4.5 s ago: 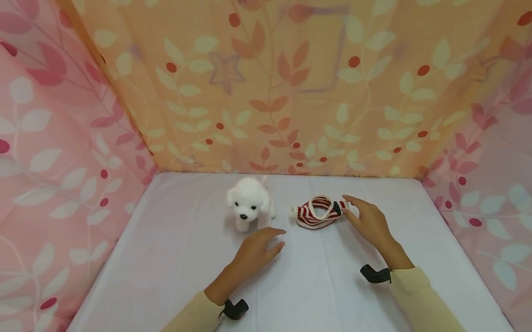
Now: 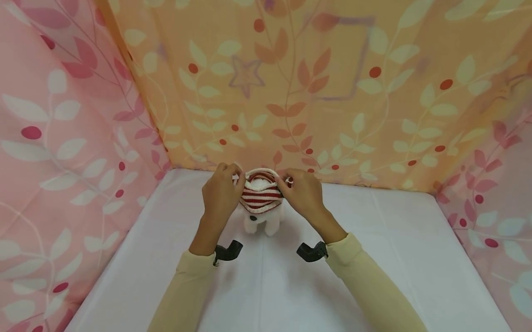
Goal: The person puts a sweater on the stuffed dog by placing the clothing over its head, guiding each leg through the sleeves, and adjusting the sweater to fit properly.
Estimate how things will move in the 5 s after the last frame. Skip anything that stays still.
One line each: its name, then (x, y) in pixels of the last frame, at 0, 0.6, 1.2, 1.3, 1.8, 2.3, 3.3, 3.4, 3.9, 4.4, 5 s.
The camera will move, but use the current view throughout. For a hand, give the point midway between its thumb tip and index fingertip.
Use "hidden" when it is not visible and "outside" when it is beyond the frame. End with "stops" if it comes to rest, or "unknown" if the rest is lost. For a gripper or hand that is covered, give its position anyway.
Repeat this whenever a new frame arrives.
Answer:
red and white striped sweater: (261, 193) (262, 192) (261, 193) (261, 193) (263, 192) (261, 196) (259, 197) (259, 197) (260, 195) (261, 199) (262, 212)
left hand: (240, 175) (224, 168) (236, 191) (237, 192) (240, 190) (233, 205) (233, 211) (237, 213) (247, 215) (249, 214) (245, 227)
right hand: (278, 181) (300, 191) (282, 199) (282, 200) (284, 199) (285, 208) (284, 204) (278, 207) (265, 212) (260, 223) (264, 237)

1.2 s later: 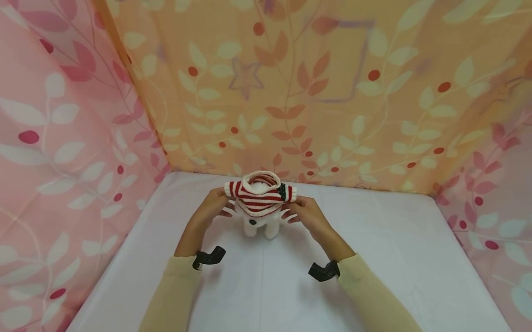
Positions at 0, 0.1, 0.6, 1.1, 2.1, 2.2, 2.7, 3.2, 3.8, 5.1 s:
white stuffed dog: (262, 221) (262, 221) (262, 221) (262, 221) (262, 221) (262, 221) (262, 221) (262, 221) (262, 221) (261, 197)
red and white striped sweater: (260, 196) (260, 195) (262, 194) (261, 199) (259, 200) (258, 200) (260, 198) (261, 202) (261, 215) (261, 218)
left hand: (236, 193) (237, 195) (239, 193) (233, 208) (233, 214) (237, 216) (247, 218) (249, 217) (245, 230) (255, 195)
right hand: (282, 202) (282, 202) (283, 202) (285, 210) (284, 207) (278, 209) (265, 214) (259, 226) (264, 240) (268, 197)

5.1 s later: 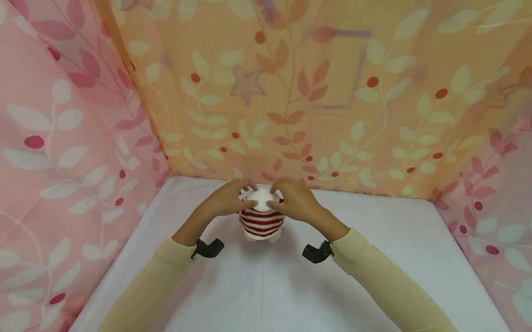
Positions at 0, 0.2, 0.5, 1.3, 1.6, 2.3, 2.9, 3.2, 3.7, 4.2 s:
white stuffed dog: (262, 200) (263, 202) (264, 205) (265, 213) (266, 213) (269, 213) (269, 213) (271, 212) (270, 211) (269, 208)
red and white striped sweater: (262, 222) (263, 226) (264, 230) (266, 240) (267, 239) (270, 234) (270, 235) (271, 234) (270, 232) (269, 229)
left hand: (255, 198) (256, 203) (259, 209) (260, 218) (258, 216) (256, 211) (256, 214) (255, 214) (255, 212) (252, 209)
right hand: (269, 201) (269, 206) (268, 210) (268, 218) (272, 215) (284, 211) (283, 214) (284, 213) (282, 217) (285, 212)

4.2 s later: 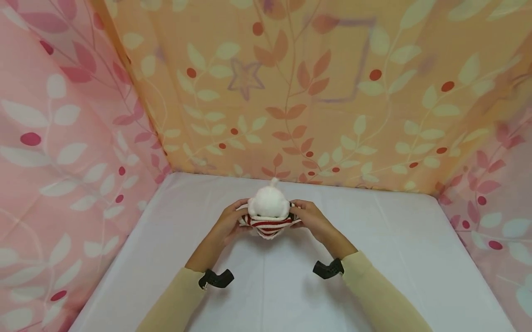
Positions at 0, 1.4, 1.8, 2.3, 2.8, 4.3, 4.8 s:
white stuffed dog: (269, 205) (267, 211) (270, 214) (269, 211) (269, 209) (279, 216) (292, 233)
red and white striped sweater: (269, 226) (267, 231) (267, 236) (265, 230) (268, 230) (280, 222) (292, 228)
left hand: (252, 206) (268, 243) (268, 254) (255, 235) (244, 222) (263, 230) (276, 240)
right hand: (285, 208) (264, 200) (266, 196) (269, 195) (298, 207) (293, 226) (308, 244)

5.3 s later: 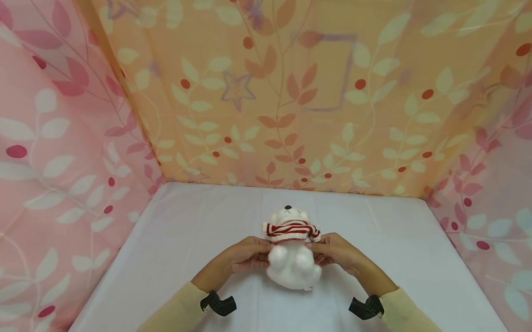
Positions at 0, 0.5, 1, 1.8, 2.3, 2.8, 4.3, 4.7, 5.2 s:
left hand: (275, 252) (276, 244) (275, 243) (274, 237) (276, 239) (278, 245) (279, 242) (286, 243) (284, 241)
right hand: (308, 252) (308, 250) (320, 234) (277, 240) (281, 235) (285, 230) stops

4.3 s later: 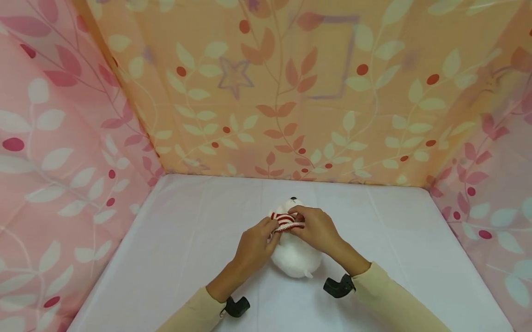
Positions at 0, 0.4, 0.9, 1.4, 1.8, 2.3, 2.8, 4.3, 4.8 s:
red and white striped sweater: (286, 222) (286, 223) (286, 221) (285, 225) (286, 226) (286, 226) (286, 227) (294, 232) (297, 230)
left hand: (279, 234) (286, 235) (284, 233) (286, 239) (265, 220) (272, 226) (275, 225) (272, 230) (283, 229)
right hand: (288, 224) (288, 224) (288, 223) (290, 225) (292, 225) (291, 226) (288, 226) (309, 226) (303, 225)

